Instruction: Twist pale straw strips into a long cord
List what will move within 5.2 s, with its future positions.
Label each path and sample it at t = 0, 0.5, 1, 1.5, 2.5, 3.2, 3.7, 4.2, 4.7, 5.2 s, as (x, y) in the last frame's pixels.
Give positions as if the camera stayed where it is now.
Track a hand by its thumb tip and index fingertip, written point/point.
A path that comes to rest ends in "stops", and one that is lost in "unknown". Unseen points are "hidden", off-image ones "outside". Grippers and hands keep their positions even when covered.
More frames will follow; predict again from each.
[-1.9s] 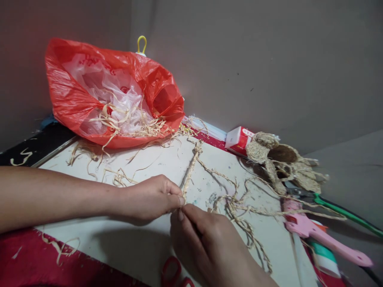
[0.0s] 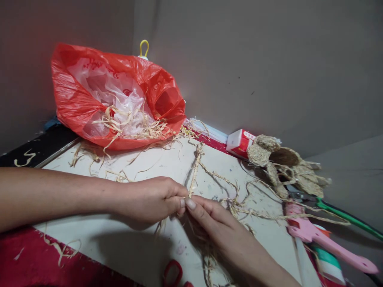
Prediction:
left hand: (188, 206)/(188, 224) (182, 207)/(176, 225) unknown
right hand: (186, 199)/(184, 220) (182, 197)/(183, 218) (181, 203)/(181, 225) (183, 199)/(185, 214) (181, 203)/(179, 220) (175, 218)/(181, 242) (171, 246)/(166, 241) unknown

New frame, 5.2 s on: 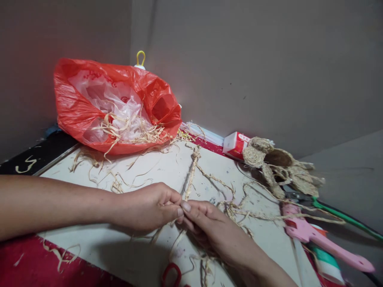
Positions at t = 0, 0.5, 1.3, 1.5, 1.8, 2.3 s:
braided straw cord: (191, 178) (195, 179) (196, 178) (196, 178) (198, 179) (201, 178)
left hand: (186, 214)/(184, 229) (180, 192)/(171, 204) (154, 149)/(150, 156) (156, 158)/(149, 161) (148, 168)/(148, 172) (151, 151)/(146, 156)
right hand: (181, 202)/(189, 227) (189, 198)/(204, 222) (189, 200)/(204, 225) (191, 201)/(205, 226) (190, 201)/(205, 226) (194, 199)/(207, 223)

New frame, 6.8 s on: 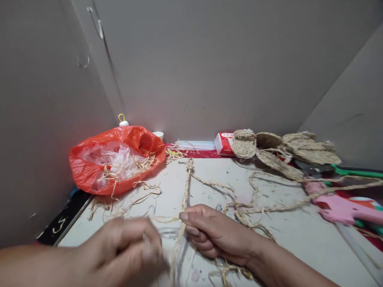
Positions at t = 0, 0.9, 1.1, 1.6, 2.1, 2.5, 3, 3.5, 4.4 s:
braided straw cord: (187, 191) (182, 193) (182, 192) (182, 192) (180, 194) (182, 194) (183, 194) (179, 195) (177, 194)
pale straw strip: hidden (160, 239) (165, 222) (176, 223) hidden hidden hidden hidden hidden
right hand: (180, 217)/(202, 235) (179, 214)/(189, 238) (179, 214)/(195, 237) (177, 217)/(194, 240) (174, 225)/(185, 248) (172, 221)/(182, 243) (174, 218)/(191, 240) (172, 221)/(184, 240) (172, 227)/(180, 247)

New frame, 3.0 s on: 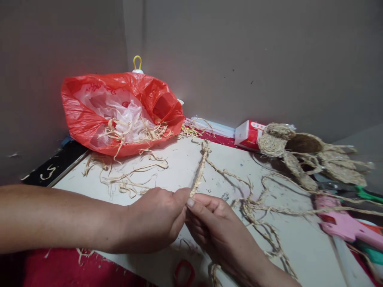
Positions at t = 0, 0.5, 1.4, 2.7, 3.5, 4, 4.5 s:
braided straw cord: (199, 173) (198, 173) (194, 172) (190, 172) (193, 175) (194, 177) (191, 172)
left hand: (185, 209)/(186, 209) (182, 208)/(181, 215) (180, 203)/(178, 217) (184, 202)/(176, 213) (189, 210)/(180, 228) (192, 214)/(187, 232) (191, 201)/(182, 217)
right hand: (186, 196)/(199, 220) (183, 198)/(191, 219) (182, 204)/(183, 223) (189, 203)/(201, 222) (182, 250)/(179, 245) (184, 242)/(176, 233) (216, 221)/(207, 238)

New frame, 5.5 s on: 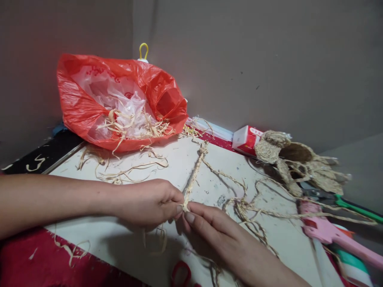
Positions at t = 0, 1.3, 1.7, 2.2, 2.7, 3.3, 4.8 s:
left hand: (185, 211)/(180, 229) (187, 230)/(198, 216) (183, 199)/(173, 218) (182, 196)/(185, 206) (175, 203)/(179, 221) (184, 208)/(178, 220) (192, 214)/(185, 228)
right hand: (185, 211)/(190, 233) (185, 204)/(177, 221) (184, 206)/(183, 226) (181, 207)/(181, 225) (180, 208)/(183, 227) (181, 206)/(172, 224) (157, 278)/outside

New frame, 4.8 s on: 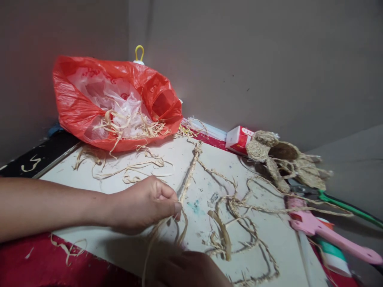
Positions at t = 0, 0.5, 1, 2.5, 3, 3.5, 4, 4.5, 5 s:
thin curled straw strip: (127, 168) (127, 168) (127, 168) hidden (138, 172) (151, 166) (147, 181) (149, 202) (166, 195)
left hand: (185, 210)/(179, 223) (183, 211)/(175, 225) (181, 207)/(166, 220) (160, 172)/(155, 177) (165, 147)/(171, 153) (153, 161)/(149, 166) (162, 148)/(162, 144) (164, 146)/(161, 145) (182, 197)/(175, 199)
right hand: (152, 273)/outside (176, 197)/(176, 221) (179, 202)/(193, 226) (186, 202)/(200, 225) (186, 201)/(201, 224) (184, 202)/(199, 225) (184, 202)/(199, 225) (182, 203)/(199, 225) (185, 200)/(198, 223)

